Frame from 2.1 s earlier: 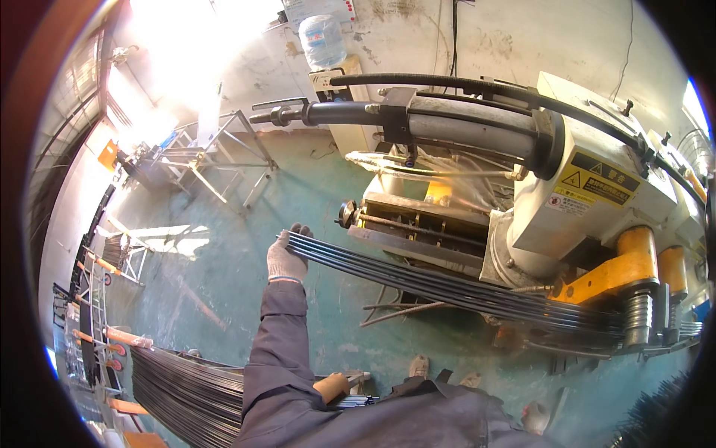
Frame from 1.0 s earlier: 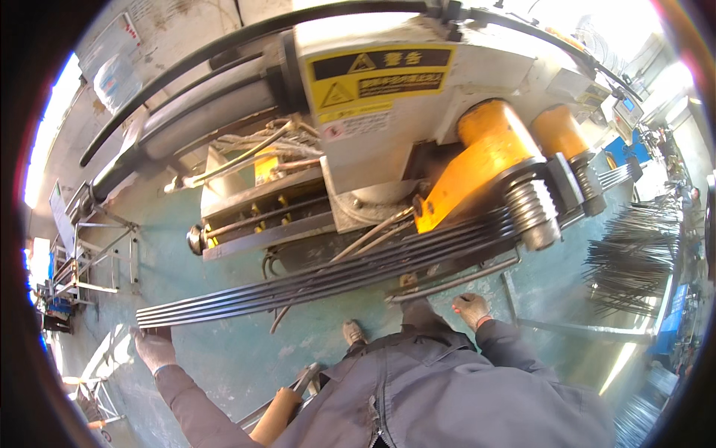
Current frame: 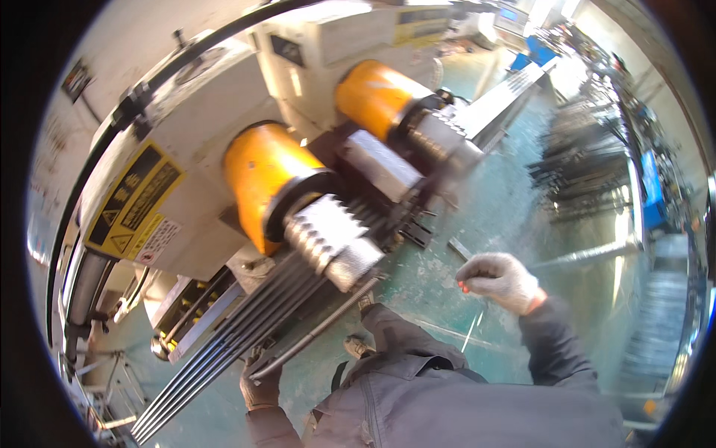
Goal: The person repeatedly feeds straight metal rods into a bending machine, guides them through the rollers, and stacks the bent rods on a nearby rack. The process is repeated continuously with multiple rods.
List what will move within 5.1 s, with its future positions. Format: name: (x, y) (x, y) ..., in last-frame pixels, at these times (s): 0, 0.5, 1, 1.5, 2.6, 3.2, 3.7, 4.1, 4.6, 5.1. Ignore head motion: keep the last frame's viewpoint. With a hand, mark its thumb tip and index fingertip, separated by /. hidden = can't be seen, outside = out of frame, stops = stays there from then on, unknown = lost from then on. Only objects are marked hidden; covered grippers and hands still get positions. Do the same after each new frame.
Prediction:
bundle of dark metal rods: (296, 280) (296, 280) (296, 280) (296, 280) (376, 210) (376, 205) (363, 210) (363, 225) (364, 230) (353, 229)
left hand: (268, 362)/(268, 357) (298, 374)/(292, 371) (323, 373)/(318, 368) (252, 360)/(252, 347) unknown
right hand: (469, 288)/(459, 280) (572, 399)/(565, 421) (604, 361)/(602, 368) (604, 329)/(600, 324) (381, 171)/(376, 158) (386, 163)/(376, 154) (369, 171)/(366, 165) (379, 181)/(377, 175) stops

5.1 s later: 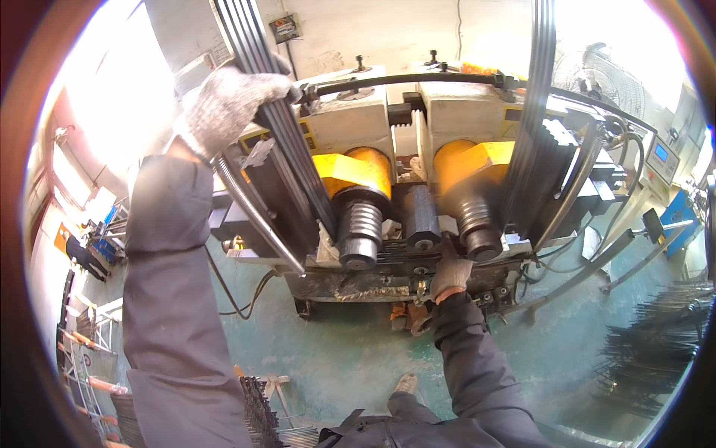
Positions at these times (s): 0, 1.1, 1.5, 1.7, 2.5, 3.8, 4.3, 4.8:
bundle of dark metal rods: (397, 255) outside hidden hidden hidden hidden hidden hidden
right hand: (441, 241)/(444, 234) (260, 422)/(258, 412) outside unknown

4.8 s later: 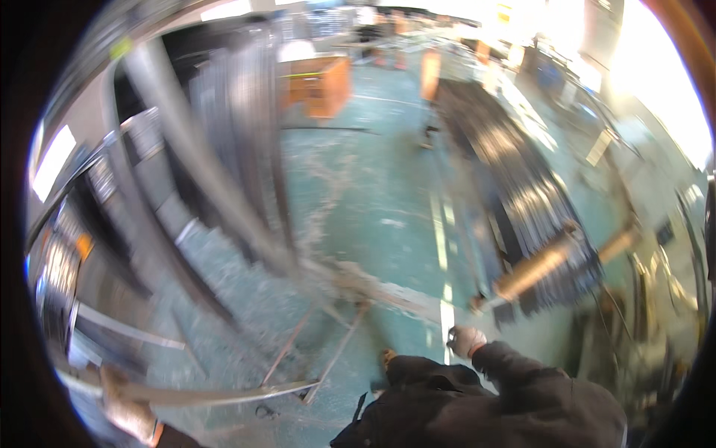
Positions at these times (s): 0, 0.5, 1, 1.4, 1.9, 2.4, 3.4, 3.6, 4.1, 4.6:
bundle of dark metal rods: hidden hidden hidden hidden (547, 199) (558, 198) (627, 336) (653, 349) (665, 383) (661, 390)
left hand: (109, 373)/(109, 372) (321, 359)/(311, 358) (588, 223)/(590, 218) (597, 263)/(600, 257) (584, 267)/(585, 263) (568, 279)/(567, 277) (639, 249)/(639, 253) (675, 264)/(674, 266) (684, 256)/(682, 258) (670, 286)/(669, 293)
right hand: (447, 345)/(451, 334) (568, 292)/(582, 285) (565, 276)/(575, 274) (564, 281)/(573, 278) (567, 279)/(568, 280) (576, 281)/(576, 288) outside outside unknown

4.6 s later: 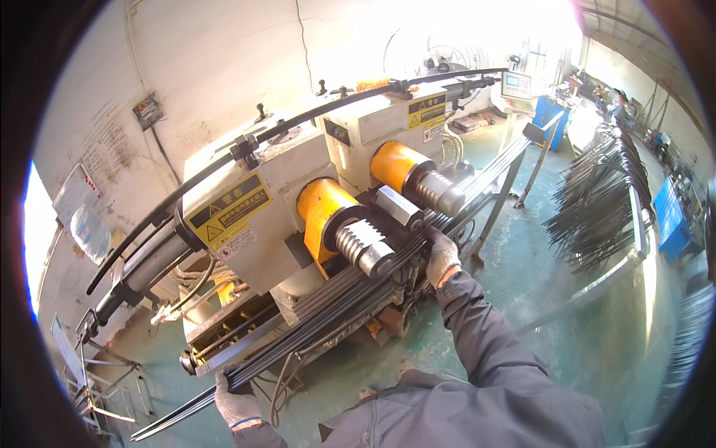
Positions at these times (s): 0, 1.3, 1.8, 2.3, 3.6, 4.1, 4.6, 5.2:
bundle of dark metal rods: (380, 280) (394, 258) (395, 260) (354, 298) (234, 350) (242, 347) (267, 325) (344, 288)
left hand: (214, 374)/(223, 369) (229, 349)/(234, 344) (237, 342)/(248, 334) (213, 374)/(218, 363) (153, 411)/(149, 405) (154, 408)/(147, 403) (149, 413)/(148, 404) (219, 406)/(223, 399)
right hand: (426, 225)/(419, 226) (409, 239)/(401, 247) (416, 235)/(407, 255) (445, 266)/(446, 264) (449, 344)/(447, 344) (448, 351)/(449, 350) (434, 359)/(435, 364) (432, 323)/(434, 322)

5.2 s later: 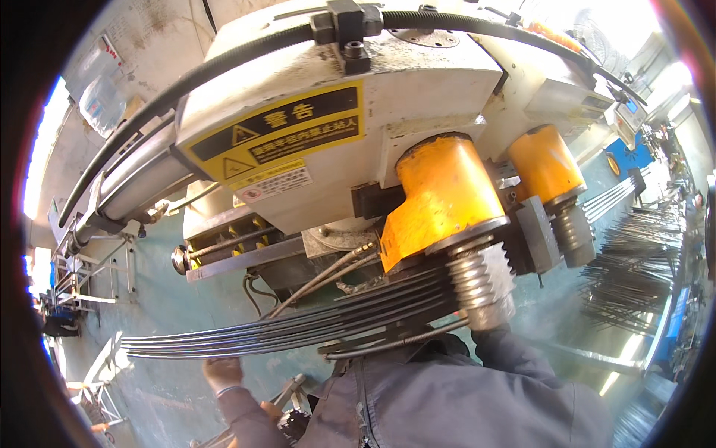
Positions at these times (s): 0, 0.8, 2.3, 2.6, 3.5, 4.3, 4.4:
bundle of dark metal rods: (408, 297) (408, 297) (494, 261) (538, 284) (548, 290) stops
left hand: (206, 347)/(212, 336) (292, 333)/(292, 324) unknown
right hand: (456, 307)/(457, 305) (475, 314)/(475, 312) (530, 226)/(523, 212) (518, 223)/(512, 209) (524, 222)/(515, 208) (500, 227)/(499, 213) (503, 228)/(502, 214)

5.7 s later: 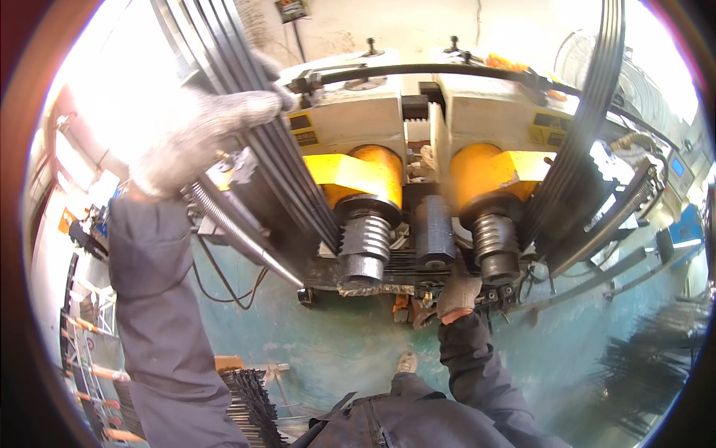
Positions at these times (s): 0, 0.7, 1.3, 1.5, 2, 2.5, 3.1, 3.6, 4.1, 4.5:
bundle of dark metal rods: (405, 272) (364, 433) outside hidden hidden hidden hidden hidden hidden hidden
left hand: (261, 114)/(275, 84) (150, 440)/(136, 420) unknown
right hand: (454, 260)/(457, 245) (446, 330)/(441, 330) outside outside unknown

